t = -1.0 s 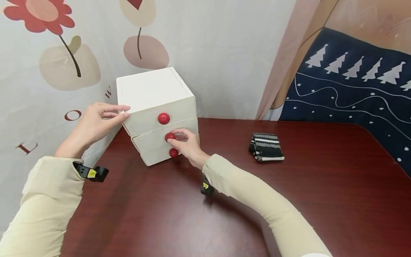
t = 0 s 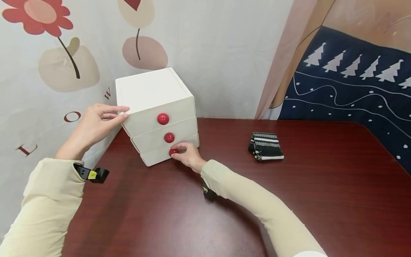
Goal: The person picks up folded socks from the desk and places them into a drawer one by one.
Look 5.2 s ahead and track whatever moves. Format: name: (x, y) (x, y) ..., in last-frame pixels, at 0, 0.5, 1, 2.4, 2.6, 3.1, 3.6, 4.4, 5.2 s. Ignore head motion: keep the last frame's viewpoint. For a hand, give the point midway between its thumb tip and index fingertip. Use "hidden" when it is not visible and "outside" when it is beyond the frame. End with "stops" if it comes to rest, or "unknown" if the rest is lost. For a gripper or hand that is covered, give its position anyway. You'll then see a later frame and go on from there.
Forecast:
white drawer with red knob: (168, 152) (172, 159) (182, 182) (186, 192) stops
folded black and white striped socks: (266, 146) (266, 146) (266, 146) (266, 146) (266, 146) (266, 147) (265, 147) (264, 149) (251, 140)
right hand: (164, 153) (167, 161) (178, 185) (253, 136) (260, 132) (261, 137) (261, 139) (258, 141) (246, 130)

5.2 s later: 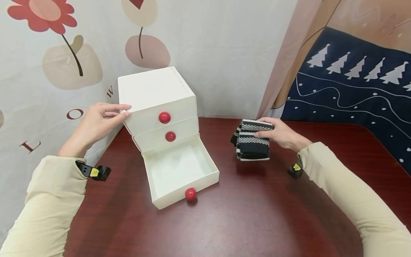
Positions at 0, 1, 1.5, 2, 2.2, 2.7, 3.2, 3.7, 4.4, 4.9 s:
white drawer with red knob: (187, 191) (187, 191) (187, 191) (187, 191) (187, 191) (187, 191) (187, 191) (186, 191) (179, 176) (173, 157)
folded black and white striped socks: (252, 141) (192, 153) (179, 167) (179, 168) (180, 168) (180, 168) (180, 168) (180, 168) (176, 155) (172, 146)
right hand: (248, 131) (184, 144) (171, 158) (172, 152) (175, 148) (181, 159) (188, 201) (185, 199) (176, 179) (171, 159)

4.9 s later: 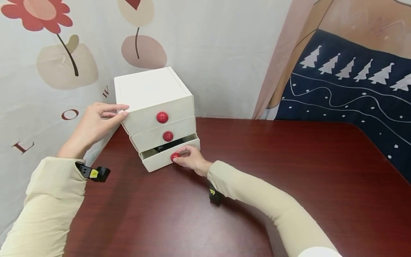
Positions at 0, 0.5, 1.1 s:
right hand: (168, 158) (165, 152) (182, 154)

